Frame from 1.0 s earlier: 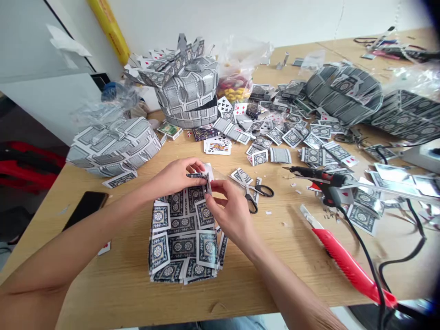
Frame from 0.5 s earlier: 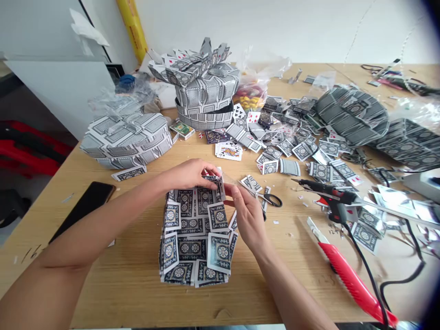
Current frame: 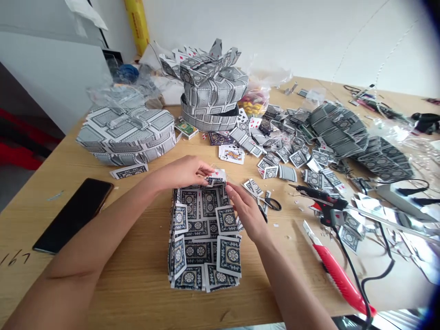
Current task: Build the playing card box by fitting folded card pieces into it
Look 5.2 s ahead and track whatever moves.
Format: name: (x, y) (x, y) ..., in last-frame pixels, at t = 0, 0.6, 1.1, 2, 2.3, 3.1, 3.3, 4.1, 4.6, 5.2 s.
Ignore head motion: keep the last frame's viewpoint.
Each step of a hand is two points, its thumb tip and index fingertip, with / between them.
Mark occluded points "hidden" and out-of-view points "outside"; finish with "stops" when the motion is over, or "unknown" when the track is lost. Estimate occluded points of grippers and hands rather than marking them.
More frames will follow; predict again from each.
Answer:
left hand: (209, 185)/(220, 176) (206, 182)/(207, 180) (206, 183)/(208, 180) (209, 184)/(209, 181) (210, 184)/(204, 187) unknown
right hand: (226, 186)/(221, 182) (217, 190)/(221, 202) (225, 193)/(221, 196) (222, 186)/(219, 197) (223, 186)/(221, 200) (227, 195)/(225, 208) (227, 195)/(224, 207) (218, 183)/(215, 181) (217, 180)/(214, 182) (247, 168)/(238, 167)

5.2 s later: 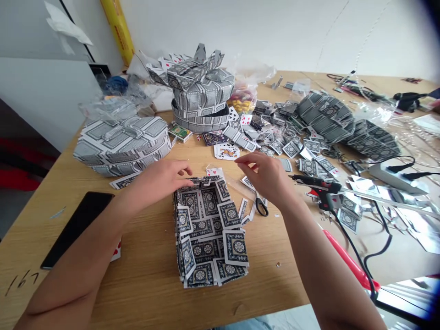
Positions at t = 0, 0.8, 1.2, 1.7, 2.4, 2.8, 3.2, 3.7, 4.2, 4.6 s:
open playing card box: (210, 232) (209, 233) (204, 232) (204, 229) (199, 222) (201, 224) (202, 223) (198, 216) stops
three of hearts card: (214, 172) (214, 172) (214, 172) (217, 174) (217, 174) (214, 170) (243, 163) (268, 279) (267, 269) (263, 260)
left hand: (192, 180)/(190, 178) (186, 184)/(183, 190) (189, 183)/(186, 185) (191, 184)/(191, 179) (178, 179)/(181, 175) (180, 177)/(186, 176) (189, 176)/(190, 165) (255, 292)/(266, 281) (259, 284)/(267, 281) (263, 273)/(258, 277)
right hand: (242, 164)/(234, 164) (227, 184)/(219, 170) (235, 177)/(230, 167) (224, 191)/(220, 176) (221, 185)/(219, 172) (226, 174)/(223, 175) (253, 160)/(246, 153) (303, 298)/(273, 290) (289, 285)/(274, 280) (273, 264)/(277, 269)

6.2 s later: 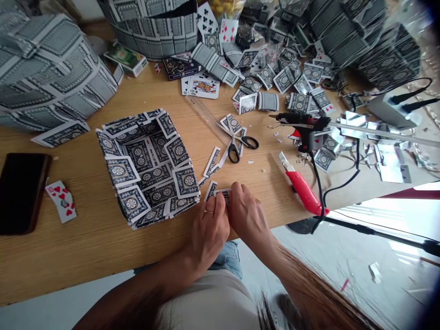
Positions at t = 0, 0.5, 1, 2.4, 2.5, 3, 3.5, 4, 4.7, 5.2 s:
open playing card box: (148, 169) (148, 169) (148, 169) (157, 175) (157, 174) (152, 176) (152, 176) (158, 176) (164, 175) (168, 175)
three of hearts card: (223, 196) (224, 195) (226, 197) (91, 120) (100, 120) (100, 123) (89, 110) (105, 122) (115, 130) (121, 127)
left hand: (221, 205)/(224, 194) (221, 220)/(225, 207) (221, 220)/(221, 206) (113, 147)/(106, 129) (110, 146)/(107, 130) (108, 158)/(111, 139) (87, 139)/(106, 131) (90, 125)/(109, 123) (112, 139)/(119, 124) (117, 133)/(121, 124)
right hand: (227, 194)/(228, 199) (230, 192)/(233, 187) (251, 188)/(262, 177) (98, 109)/(108, 119) (95, 109)/(107, 118) (88, 108)/(106, 119) (79, 96)/(99, 109) (88, 109)/(105, 119) (114, 123)/(128, 128) (126, 124)/(124, 124)

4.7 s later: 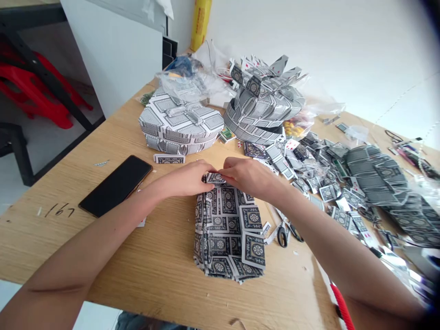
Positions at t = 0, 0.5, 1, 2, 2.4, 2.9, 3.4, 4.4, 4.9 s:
black queen playing card: (268, 170) (268, 170) (267, 169) (266, 169) (273, 209) (291, 315) (286, 309) (285, 298) (284, 296)
left hand: (216, 185)/(218, 174) (215, 180)/(217, 174) (215, 179)/(218, 175) (237, 188)/(244, 184) (248, 210)/(266, 207) outside (275, 326)/(279, 327) (290, 308)/(288, 286) (276, 299)/(288, 294)
right hand: (223, 176)/(221, 179) (226, 179)/(221, 175) (241, 181)/(236, 172) (272, 177)/(270, 174) (298, 177)/(289, 178) outside/(280, 317) outside/(288, 321) (289, 301)/(288, 312) (290, 299)/(290, 310)

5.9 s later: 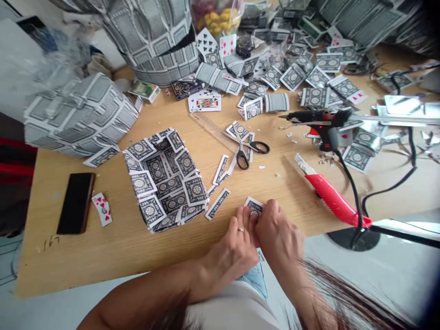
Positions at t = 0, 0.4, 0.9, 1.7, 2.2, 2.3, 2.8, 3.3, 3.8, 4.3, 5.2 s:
open playing card box: (165, 180) (165, 180) (165, 180) (186, 186) (190, 187) (190, 189) (187, 188) (189, 188) (190, 188) stops
black queen playing card: (254, 208) (257, 211) (251, 207) (144, 131) (151, 135) (155, 140) (158, 140) (159, 138) (160, 140) (158, 142) (167, 139)
left hand: (249, 237)/(254, 217) (248, 239)/(252, 218) (248, 251)/(259, 225) (148, 149)/(145, 134) (153, 149)/(155, 143) (152, 149)/(156, 144) (149, 147)/(156, 143) (150, 148)/(155, 142) (154, 147)/(158, 141) (154, 146)/(158, 143) (154, 147)/(161, 144)
right hand: (258, 212)/(261, 217) (259, 208)/(277, 197) (263, 225)/(255, 212) (143, 122)/(147, 126) (147, 127)/(153, 132) (151, 131)/(157, 135) (155, 135)/(157, 135) (164, 132)/(161, 137) (165, 135)/(155, 137) (164, 140)/(155, 145) (178, 138)/(181, 140)

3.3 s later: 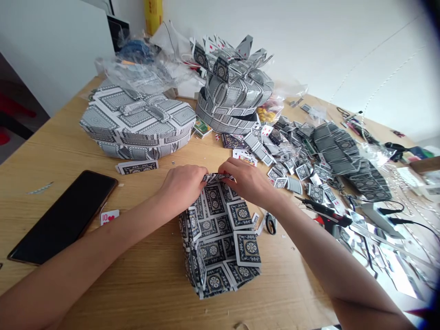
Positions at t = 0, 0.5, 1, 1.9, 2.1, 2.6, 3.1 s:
open playing card box: (219, 236) (220, 237) (219, 236) (219, 233) (218, 231) (216, 226) (214, 223)
right hand: (228, 176)/(221, 178) (226, 178)/(213, 174) (222, 181)/(206, 179) (235, 185)/(230, 185) (234, 186)/(231, 184) (235, 190)/(235, 198) (240, 211)/(239, 214)

